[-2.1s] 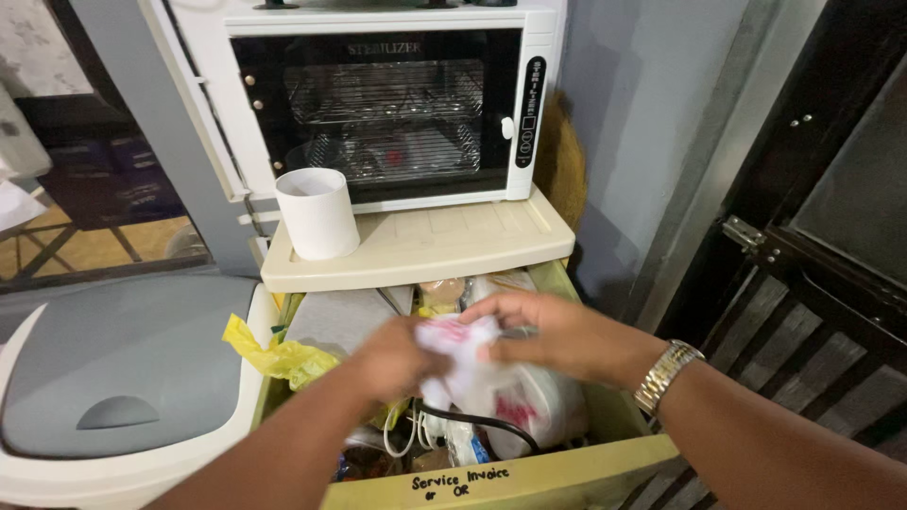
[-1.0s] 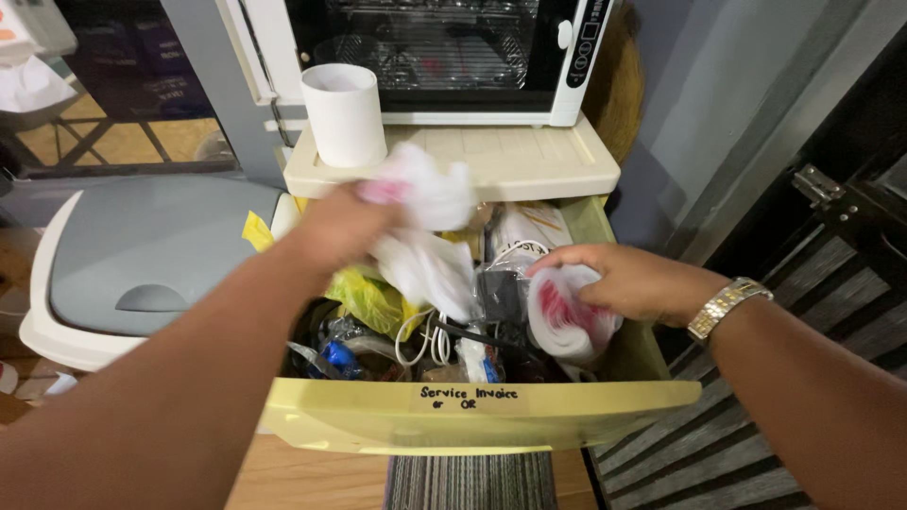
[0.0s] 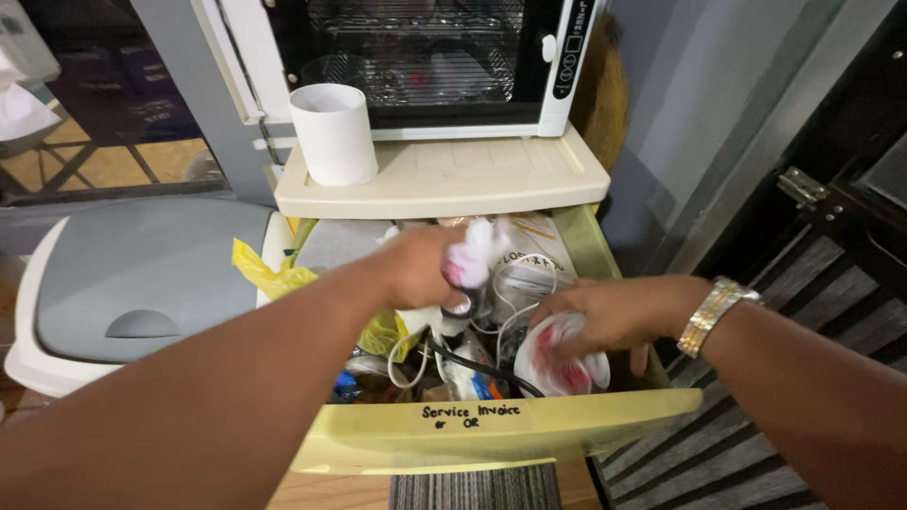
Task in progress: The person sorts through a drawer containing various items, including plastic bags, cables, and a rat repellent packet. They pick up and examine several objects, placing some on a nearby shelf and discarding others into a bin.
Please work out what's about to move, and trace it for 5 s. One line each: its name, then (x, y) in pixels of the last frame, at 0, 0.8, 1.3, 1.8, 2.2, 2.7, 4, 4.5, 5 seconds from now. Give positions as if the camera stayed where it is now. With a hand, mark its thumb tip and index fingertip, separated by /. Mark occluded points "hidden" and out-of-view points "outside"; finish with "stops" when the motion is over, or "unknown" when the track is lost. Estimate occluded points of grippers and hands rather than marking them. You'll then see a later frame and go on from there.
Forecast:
white plastic bag with red print: (465, 266) (466, 192) (422, 324) (404, 317) (426, 319) (472, 278) (489, 347) (483, 331) (475, 245)
pack of clear zip bags with red stripe: (561, 357) (546, 234) (479, 271) (492, 274) (528, 314) (515, 337) (557, 345) stops
left hand: (460, 307)/(466, 237) (506, 260)/(471, 170) (472, 300)/(458, 254) (438, 193)/(462, 232) (529, 264)/(489, 217) (505, 316)/(477, 306) (510, 315)/(496, 299) (344, 398)/(397, 289) (347, 415)/(392, 270)
right hand: (551, 364)/(548, 324) (574, 194)/(550, 191) (547, 199)/(505, 228) (504, 264)/(500, 266) (521, 263)/(505, 262) (482, 258)/(489, 287) (484, 335)/(434, 250) (461, 326)/(435, 279) (414, 396)/(383, 287)

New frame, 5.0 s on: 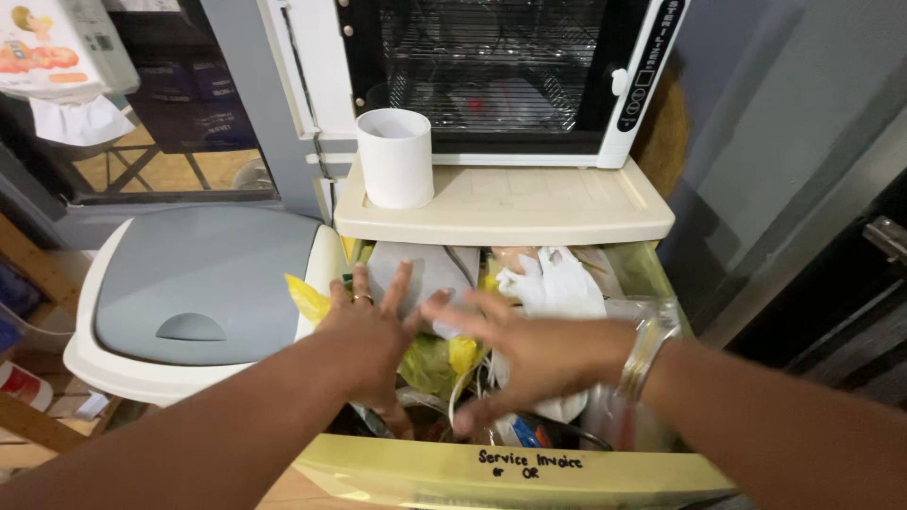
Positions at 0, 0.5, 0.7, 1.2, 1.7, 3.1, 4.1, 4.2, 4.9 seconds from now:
yellow plastic bag: (432, 361) (448, 343) (454, 340) (457, 347) (457, 347) (405, 194) (534, 221) stops
folded grey fabric pouch: (422, 276) (422, 276) (447, 284) (458, 284) (570, 305) (560, 297) (542, 328) (545, 357) (541, 155)
thin white cable: (468, 397) (504, 380) (533, 355) (545, 357) (498, 376) stops
thick black cable: (560, 426) (527, 348) (553, 332) (571, 329) (530, 396) stops
left hand: (396, 436)/(446, 290) (385, 349)/(431, 280) (402, 349)/(419, 269) (441, 269)/(426, 283) (536, 289)/(539, 302) (390, 151)/(397, 153) (508, 300)/(495, 310) (506, 331)/(495, 333) (414, 6)/(448, 66)
right hand: (471, 427)/(438, 308) (542, 380)/(495, 333) (568, 363)/(540, 330) (587, 360)/(548, 325) (596, 249)/(567, 273) (665, 103)/(610, 116) (585, 262)/(596, 254) (586, 260)/(594, 263) (598, 139)/(593, 155)

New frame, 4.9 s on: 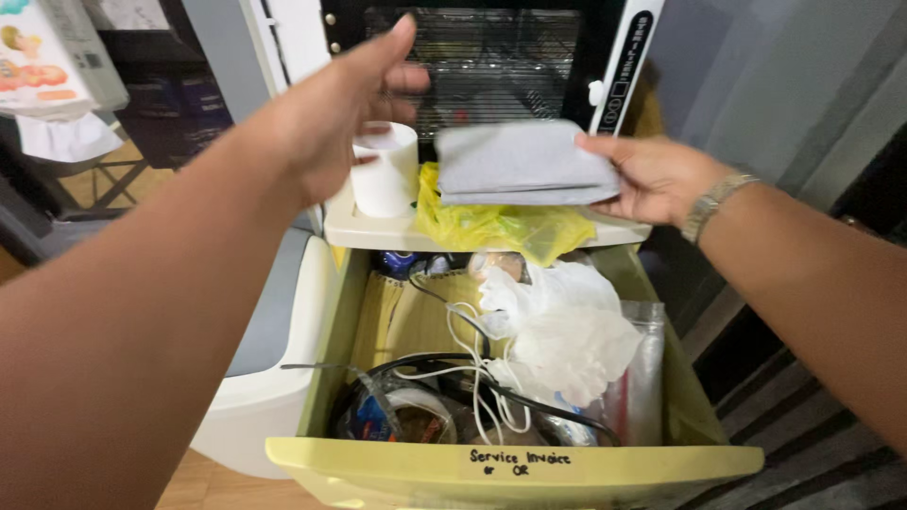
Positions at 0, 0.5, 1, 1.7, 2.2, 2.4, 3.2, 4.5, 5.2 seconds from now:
white plastic bag with red print: (564, 329) (551, 351) (588, 196) (356, 179) (177, 304) (194, 341) (177, 384) hidden hidden
yellow plastic bag: (503, 227) (503, 227) (503, 227) (503, 227) (503, 227) (503, 227) (503, 227) (518, 255) (480, 161)
folded grey fabric pouch: (524, 163) (477, 179) (477, 179) (477, 179) (477, 179) (477, 179) (477, 179) (535, 190) (565, 178)
green rat repellent packet: hidden hidden hidden hidden hidden hidden hidden (475, 231) (435, 146)
grey swing bin lid: (272, 312) (272, 312) (272, 312) (272, 312) (272, 312) (272, 312) (59, 284) (226, 262) (226, 262)
left hand: (397, 24)/(432, 80) (483, 227)/(505, 272) (578, 229)/(575, 207) (345, 168)/(370, 165) (207, 269)/(231, 289) (226, 315)/(239, 333) (299, 247)/(300, 266) (466, 230)/(466, 243) (411, 97)/(428, 91)
right hand: (578, 147)/(576, 163) (561, 364)/(530, 303) (605, 190)/(573, 147) (472, 46)/(387, 135) (225, 176)/(252, 226) (203, 183)/(230, 239) (289, 132)/(297, 200) (551, 225)/(556, 192) (538, 219)/(499, 176)

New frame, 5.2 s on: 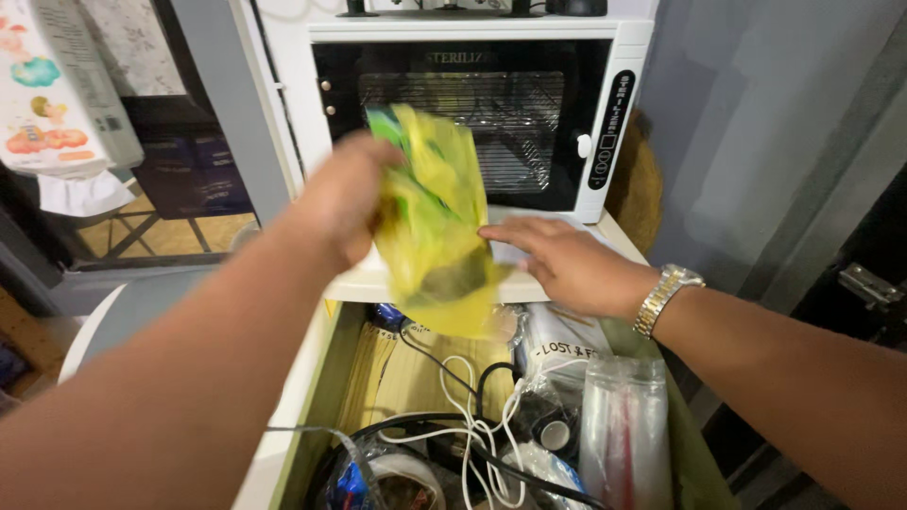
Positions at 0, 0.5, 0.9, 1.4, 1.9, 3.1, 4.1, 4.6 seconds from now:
yellow plastic bag: (437, 220) (451, 205) (486, 231) (587, 275) (600, 207) (230, 406) (184, 432) (184, 432)
green rat repellent packet: (418, 198) (427, 165) (415, 131) (359, 79) (410, 185) (422, 195) stops
wrapped tape roll with blue label: (385, 482) (385, 482) (385, 482) (385, 482) (385, 482) (385, 482) (385, 482) (421, 460)
thin white cable: (479, 432) (479, 432) (479, 432) (479, 432) (479, 432) (479, 432) (479, 432) (536, 459)
thick black cable: (503, 468) (503, 468) (503, 468) (503, 468) (503, 468) (503, 468) (503, 468) (562, 452)
grey swing bin lid: (149, 305) (149, 305) (149, 305) (149, 305) (149, 305) (210, 341) (194, 341) (194, 341)
left hand: (395, 153)/(413, 147) (379, 89)/(404, 105) (354, 52)/(375, 54) (308, 8)/(326, 13) (383, 187)/(359, 172) (272, 403)/(285, 401) (329, 293)/(315, 279) (436, 447)/(446, 417)
right hand: (524, 269)/(484, 227) (542, 189)/(519, 196) (582, 267)/(565, 280) (657, 288)/(646, 295) (612, 162)/(584, 104) (186, 344)/(226, 344) (548, 309)/(539, 313) (473, 427)/(462, 361)

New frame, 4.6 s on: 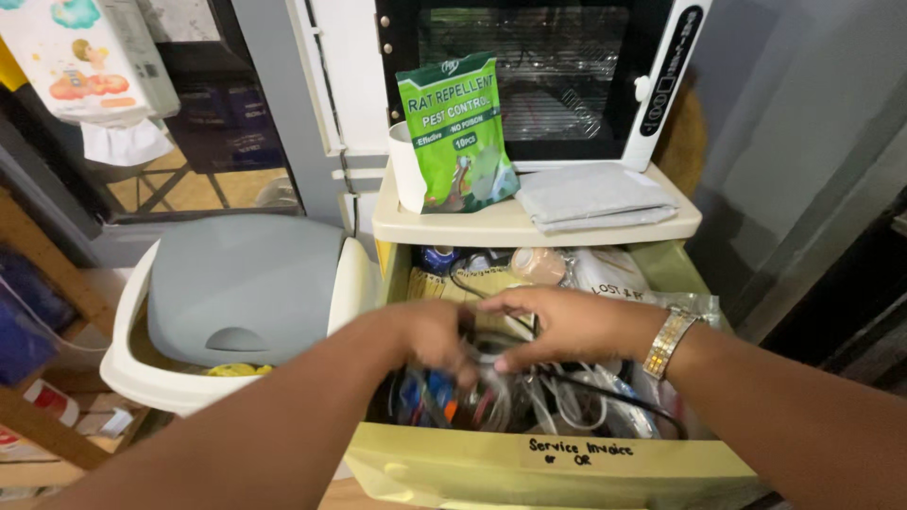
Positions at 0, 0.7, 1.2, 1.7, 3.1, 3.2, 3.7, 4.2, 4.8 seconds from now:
white mesh pouch: hidden (429, 418) (463, 416) (427, 298) (494, 150) (492, 139) (489, 159) (504, 125) (506, 163)
wrapped tape roll with blue label: (461, 394) (563, 306) (577, 300) (500, 368) stops
thin white cable: (567, 397) (646, 344) (660, 341) (562, 361) stops
thick black cable: (595, 390) (535, 279) (539, 277) (485, 289) stops
left hand: (468, 386)/(475, 361) (444, 393)/(434, 360) (465, 386)/(443, 384) (411, 229)/(418, 227) (469, 155)/(468, 143) (467, 144)/(465, 135) (483, 153)/(475, 163) (491, 132)/(472, 106) (449, 278)/(416, 265)
right hand: (505, 368)/(491, 309) (585, 302)/(575, 255) (598, 304)/(591, 256) (502, 224)/(485, 210) (569, 163)/(549, 169) (568, 163)/(547, 161) (551, 181)/(537, 187) (598, 94)/(535, 124) (516, 295)/(502, 283)

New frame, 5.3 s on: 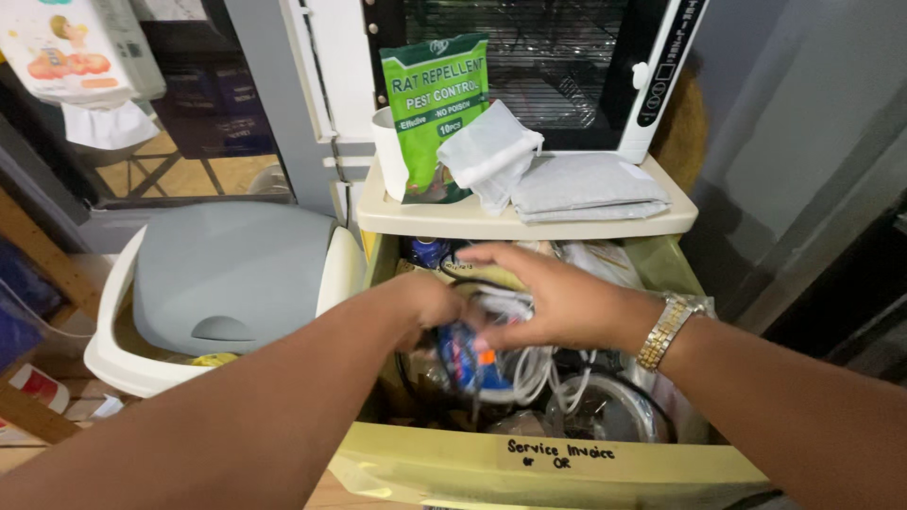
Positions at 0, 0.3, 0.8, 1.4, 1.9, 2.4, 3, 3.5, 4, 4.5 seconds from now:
wrapped tape roll with blue label: (489, 354) (523, 336) (579, 308) (517, 337) (518, 383) (533, 375) (379, 220) (427, 278) (413, 287) (413, 287)
thin white cable: (546, 371) (574, 368) (615, 363) (602, 376) (600, 372) (580, 326) (558, 337) (543, 344) (560, 372) (531, 281)
thick black cable: (475, 286) (502, 372) (468, 302) (455, 290) (490, 292) (455, 291) stops
tangled grey plastic twine: (471, 361) (509, 375) (516, 344) (481, 381) (442, 377) (505, 266) (476, 359) (478, 363) (501, 365) (452, 196)
left hand: (495, 326)/(490, 321) (543, 263)/(544, 272) (418, 338)/(410, 324) (390, 398)/(392, 394) (475, 314)/(469, 314) (562, 433)/(517, 315) (346, 153)/(427, 193) (394, 253)/(388, 213) (473, 373)/(505, 337) (481, 151)/(476, 133)
right hand: (485, 351)/(465, 259) (476, 361)/(451, 226) (530, 328)/(502, 274) (483, 338)/(483, 248) (539, 328)/(533, 331) (551, 248)/(543, 256) (587, 240)/(579, 235) (576, 172)/(571, 192) (583, 110)/(473, 204) (496, 308)/(475, 267)

